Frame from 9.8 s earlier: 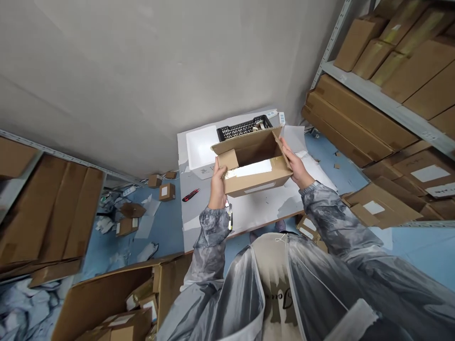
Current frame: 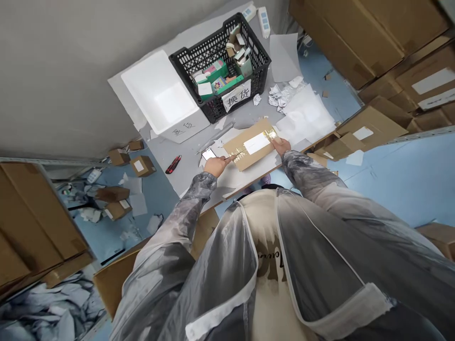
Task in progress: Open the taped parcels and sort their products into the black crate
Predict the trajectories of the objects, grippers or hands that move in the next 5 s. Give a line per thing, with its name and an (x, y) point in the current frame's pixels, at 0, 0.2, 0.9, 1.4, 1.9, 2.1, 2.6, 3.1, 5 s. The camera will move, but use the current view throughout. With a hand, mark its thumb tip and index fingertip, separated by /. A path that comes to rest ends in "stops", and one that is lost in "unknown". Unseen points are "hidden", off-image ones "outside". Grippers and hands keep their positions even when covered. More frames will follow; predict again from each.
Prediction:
small cardboard parcel with yellow tape and white label: (252, 145) (254, 146) (257, 142) (257, 143) (257, 142) (257, 143) (257, 143) (258, 145) (262, 144)
black and yellow utility knife: (229, 159) (220, 165) (228, 159) (230, 161) (230, 163) (231, 162) (231, 162) (235, 170) (227, 154)
left hand: (222, 164)/(233, 156) (216, 168)/(228, 160) (232, 163)/(226, 156) (232, 166)/(227, 159) (233, 167)/(227, 160) (235, 166)/(228, 161) (235, 167)/(228, 160) (239, 175)/(232, 167) (241, 156)/(228, 155)
right hand: (271, 140)/(272, 140) (272, 140)/(274, 141) (273, 136)/(278, 140) (273, 137)/(277, 140) (272, 137)/(276, 140) (272, 136)/(276, 140) (273, 137)/(277, 141) (275, 138)/(278, 142) (267, 149)/(258, 161)

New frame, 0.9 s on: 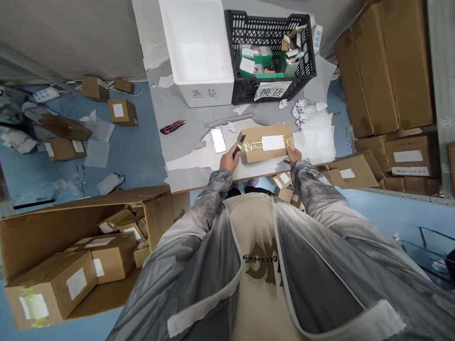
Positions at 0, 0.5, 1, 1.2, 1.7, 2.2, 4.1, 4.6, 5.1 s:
small cardboard parcel with yellow tape and white label: (267, 143) (267, 143) (268, 143) (268, 143) (268, 143) (267, 146) (274, 146) (272, 154) (272, 155)
black and yellow utility knife: (239, 146) (240, 148) (239, 150) (241, 150) (240, 150) (241, 159) (239, 141) (237, 156) (245, 166)
left hand: (240, 151)/(236, 143) (240, 154)/(235, 145) (239, 156)/(234, 147) (242, 156)/(235, 148) (241, 156)/(236, 147) (242, 165)/(237, 156) (251, 148)/(237, 142) (240, 160)/(236, 159) (247, 171)/(242, 162)
right hand: (285, 144)/(286, 149) (285, 144)/(285, 149) (285, 144)/(285, 148) (285, 143)/(285, 148) (285, 144)/(285, 149) (285, 146)/(285, 151) (277, 152)/(262, 161) (258, 159)/(258, 139) (258, 154)/(258, 139)

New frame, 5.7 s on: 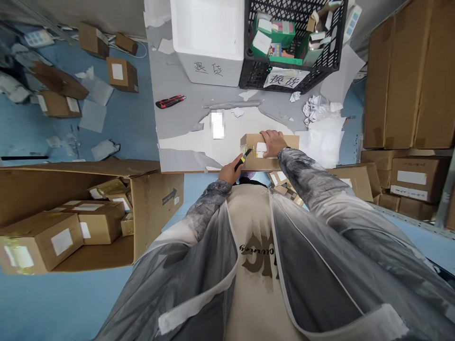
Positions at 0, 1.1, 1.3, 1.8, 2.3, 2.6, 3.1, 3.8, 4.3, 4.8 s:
black and yellow utility knife: (242, 160) (239, 156) (238, 154) (236, 160) (235, 164) (236, 164) (231, 162) (226, 160) (228, 156) (225, 157)
left hand: (243, 165)/(242, 156) (240, 162)/(236, 152) (239, 160)/(236, 149) (235, 167)/(235, 155) (234, 169)/(235, 159) (234, 170)/(236, 160) (237, 174)/(241, 165) (222, 167)/(220, 162) (223, 159)/(221, 153) (262, 169)/(263, 153)
right hand: (262, 154)/(260, 133) (259, 151)/(259, 132) (260, 149)/(259, 132) (259, 151)/(259, 133) (259, 150)/(258, 133) (259, 150)/(259, 133) (267, 135)/(263, 136) (288, 147)/(313, 135) (288, 142)/(292, 143) (282, 147)/(284, 147)

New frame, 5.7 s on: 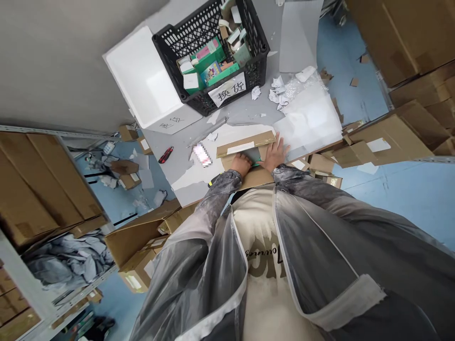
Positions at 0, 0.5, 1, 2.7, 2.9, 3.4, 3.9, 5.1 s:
translucent bubble wrap sheet: (252, 154) (252, 154) (250, 150) (320, 110) (315, 113) stops
crumpled white paper wad: hidden (265, 153) (265, 153) (265, 153) (265, 153) (262, 147) (251, 145) (250, 138)
left hand: (249, 164)/(248, 166) (230, 168)/(230, 167) (243, 165)/(240, 159) (252, 153)/(246, 152) (260, 153)/(246, 149) (264, 148)/(258, 146) (254, 148)/(254, 143) (252, 143)/(246, 131)
right hand: (252, 157)/(270, 137) (274, 151)/(272, 140) (275, 151)/(279, 142) (319, 122)/(318, 121) (291, 146)/(291, 143) (271, 151)/(268, 147) (254, 155)/(250, 150) (241, 138)/(242, 139)

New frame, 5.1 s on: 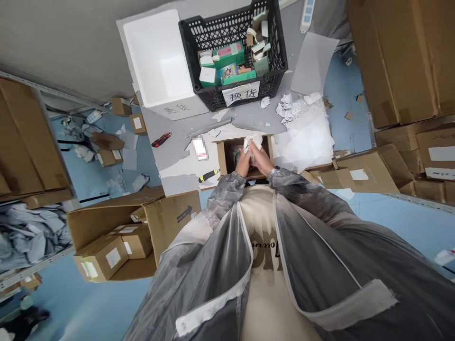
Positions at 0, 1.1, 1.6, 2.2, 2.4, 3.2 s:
crumpled white paper wad: (252, 143) (276, 120) (286, 110) (286, 110) (286, 110) hidden
green and white product carton: (237, 156) (237, 156) (237, 156) (244, 156) (244, 157) (243, 137)
right hand: (245, 141)/(244, 143) (285, 134)/(300, 119) (295, 142)/(288, 143) (302, 103)/(306, 99) (279, 134)/(276, 136) (260, 157)/(268, 105)

